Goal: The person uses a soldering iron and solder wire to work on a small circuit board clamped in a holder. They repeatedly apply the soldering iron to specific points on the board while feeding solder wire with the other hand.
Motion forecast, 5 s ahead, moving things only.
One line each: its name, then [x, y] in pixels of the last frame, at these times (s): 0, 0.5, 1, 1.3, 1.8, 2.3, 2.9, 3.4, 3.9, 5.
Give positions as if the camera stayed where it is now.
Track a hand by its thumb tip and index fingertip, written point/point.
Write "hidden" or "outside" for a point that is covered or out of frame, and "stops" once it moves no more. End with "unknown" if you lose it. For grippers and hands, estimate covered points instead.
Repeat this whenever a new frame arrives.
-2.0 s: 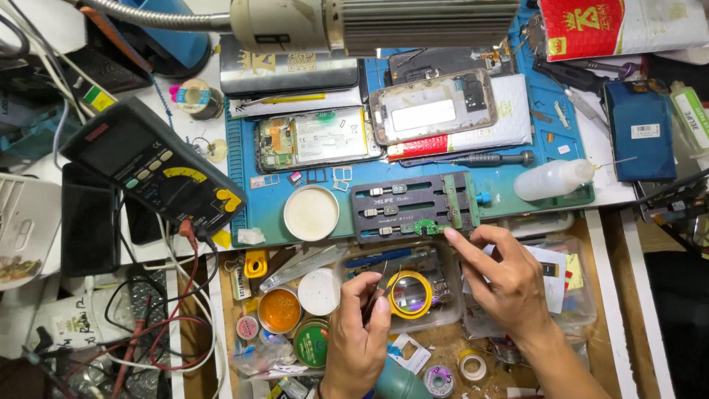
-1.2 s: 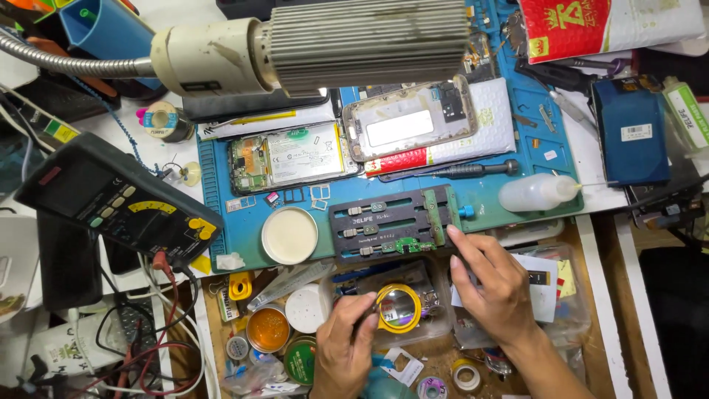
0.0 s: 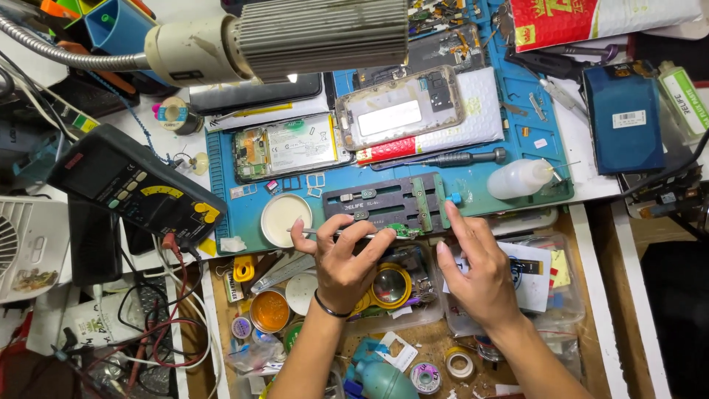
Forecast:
metal tweezers: [341, 233] [340, 231] [340, 231] [340, 232] [341, 230] [340, 232] [314, 247] [340, 338] [323, 303] [457, 335]
left hand: [380, 242]/[392, 235] [377, 229]/[390, 234] [373, 231]/[390, 232] [374, 230]/[388, 231] [372, 239]/[390, 231] [375, 242]/[390, 230] [355, 252]/[368, 247] [360, 333]/[348, 318] [324, 305]/[312, 292] [447, 355]/[430, 335]
right hand: [443, 245]/[447, 204] [442, 247]/[450, 206] [441, 246]/[450, 205] [440, 245]/[449, 204] [442, 244]/[445, 203] [441, 244]/[445, 203] [443, 243]/[446, 202] [466, 256]/[477, 243] outside [442, 315]/[380, 290]

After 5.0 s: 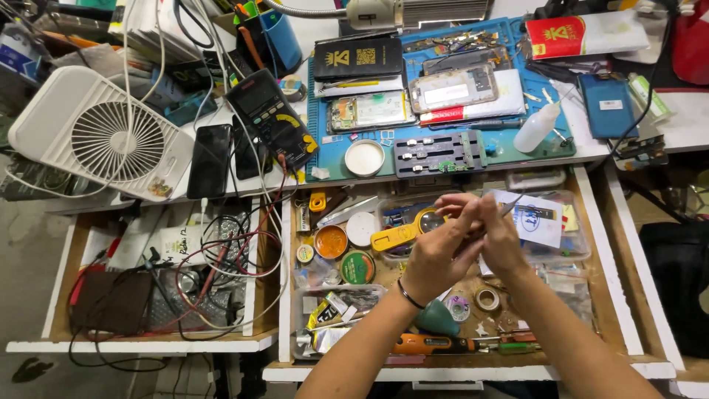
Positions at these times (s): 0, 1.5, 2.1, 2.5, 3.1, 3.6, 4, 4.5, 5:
metal tweezers: [498, 215] [590, 188] [593, 192] [606, 183] [546, 148] outside outside [613, 157] [488, 206]
red solder wire spool: [527, 273] [527, 273] hidden hidden [437, 212] [416, 202] [426, 206] [427, 204] [445, 215]
translucent squeeze bottle: [536, 129] [536, 129] [536, 129] [536, 129] [549, 119] outside outside outside outside
left hand: [488, 240]/[481, 205] [377, 197]/[327, 184] [523, 284]/[548, 267] [525, 289]/[542, 279] [424, 216]/[411, 184] [403, 207]/[392, 181] [412, 212]/[402, 184] [412, 210]/[400, 184] [433, 221]/[410, 186]
right hand: [490, 194]/[438, 197] [652, 165]/[603, 137] [638, 172]/[594, 145] [631, 156]/[588, 148] [533, 139]/[525, 124] outside outside/[706, 89] outside [482, 196]/[449, 190]

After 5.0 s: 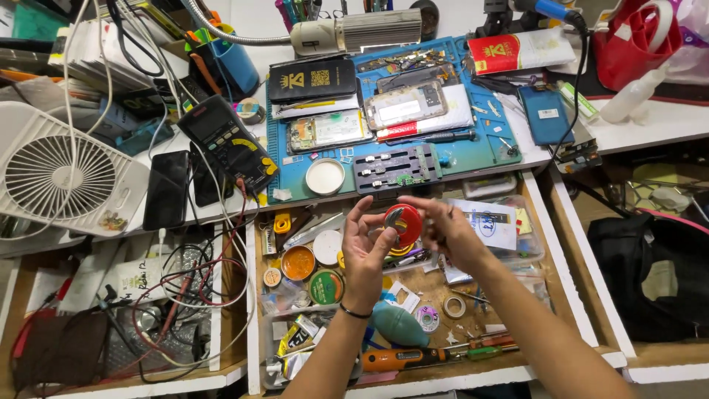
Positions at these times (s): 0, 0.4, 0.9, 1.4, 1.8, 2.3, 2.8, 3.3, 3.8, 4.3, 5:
metal tweezers: [443, 213] [434, 242] [431, 240] hidden hidden hidden [469, 219] [463, 245] [469, 251] [452, 254] [474, 224]
red solder wire spool: [401, 225] [408, 223] [411, 226] [424, 230] [423, 234] [438, 221] [481, 195] [506, 195] [490, 194] [450, 191] [512, 118]
left hand: [391, 231]/[367, 199] [393, 227]/[394, 201] [410, 237]/[404, 203] [418, 238]/[415, 210] [414, 238]/[410, 231] [411, 244]/[403, 244] [425, 251]/[423, 241] [429, 252]/[434, 247] [418, 246]/[395, 208] [470, 209]/[469, 173] [504, 129]/[527, 119]
right hand: [435, 204]/[406, 200] [405, 249]/[407, 209] [407, 253]/[411, 204] [413, 257]/[421, 215] [411, 258]/[423, 217] [425, 243]/[437, 209] [503, 186]/[467, 201] [531, 183]/[484, 196] [520, 181]/[480, 209] [487, 187]/[437, 209] [482, 175]/[470, 180]

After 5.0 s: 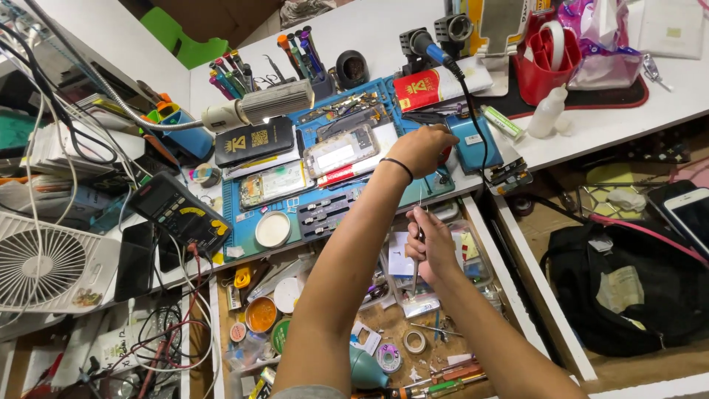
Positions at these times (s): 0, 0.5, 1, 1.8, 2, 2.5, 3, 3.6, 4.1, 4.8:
metal tweezers: [418, 257] [415, 255] [413, 256] [413, 252] [413, 250] [405, 270] [376, 245] [372, 250] [351, 249] [322, 242]
red solder wire spool: [444, 146] [431, 154] stops
blue soldering iron: [432, 51] [432, 51] [432, 51] [432, 51] [432, 51] [432, 51] [432, 51] [432, 51] [432, 51] [463, 95]
left hand: [436, 160]/[456, 147] [424, 174]/[405, 182] [393, 177]/[391, 177] [368, 198]/[370, 193] [355, 190]/[356, 176] [407, 285]/[383, 239] [376, 276]/[377, 260] [374, 276]/[381, 271] [347, 270]/[358, 278] [323, 261]/[339, 251]
right hand: [418, 208]/[408, 214] [416, 208]/[407, 215] [411, 210]/[401, 216] [406, 212]/[398, 216] [407, 214]/[401, 212] [402, 229]/[388, 211] [372, 249]/[355, 240] [367, 255]/[350, 253] [398, 224]/[385, 198] [496, 88]/[500, 107]

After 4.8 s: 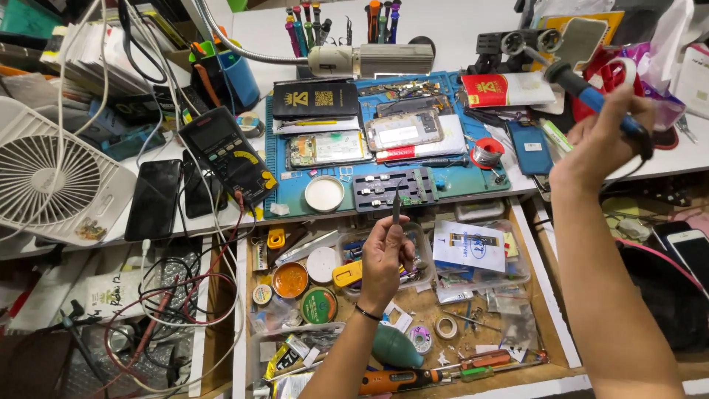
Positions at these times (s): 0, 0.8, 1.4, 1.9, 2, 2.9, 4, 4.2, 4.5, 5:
metal tweezers: [395, 211] [398, 214] [387, 212] [380, 211] [376, 209] [367, 211] [406, 148] [419, 146] [416, 152] [401, 161]
blue soldering iron: [584, 92] [450, 49] [478, 50] [541, 192] [518, 192] [504, 206] [521, 207] [527, 207] [528, 206] [518, 207]
left hand: [398, 229]/[408, 223] [400, 232]/[410, 228] [393, 229]/[401, 233] [387, 227]/[394, 229] [383, 225]/[391, 225] [368, 224]/[368, 210] [423, 160]/[407, 159] [434, 172]/[415, 162] [428, 179]/[410, 167] [408, 171]/[406, 164]
right hand: [626, 90]/[612, 111] [447, 39]/[438, 51] [488, 46]/[477, 47] [559, 183]/[554, 193] [540, 184]/[536, 172] [499, 192]/[493, 197] [520, 194]/[519, 203] [527, 196]/[526, 205] [529, 194]/[529, 204] [517, 194]/[514, 200]

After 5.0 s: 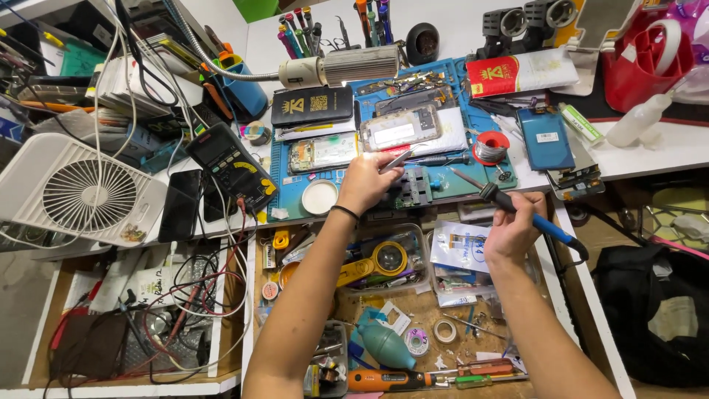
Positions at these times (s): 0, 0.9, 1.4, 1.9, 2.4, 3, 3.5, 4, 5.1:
metal tweezers: [395, 162] [409, 200] [403, 192] [392, 186] [345, 236] [342, 236] stops
blue soldering iron: [518, 209] [524, 209] [519, 206] [500, 208] [482, 213] stops
left hand: [402, 173]/[401, 165] [393, 201]/[413, 193] [391, 199]/[412, 185] [381, 196]/[402, 177] [354, 242]/[355, 220] [348, 239]/[351, 221] stops
right hand: [519, 195]/[516, 201] [526, 192]/[524, 200] [520, 191]/[518, 199] [494, 190]/[491, 199] [474, 193]/[470, 202] stops

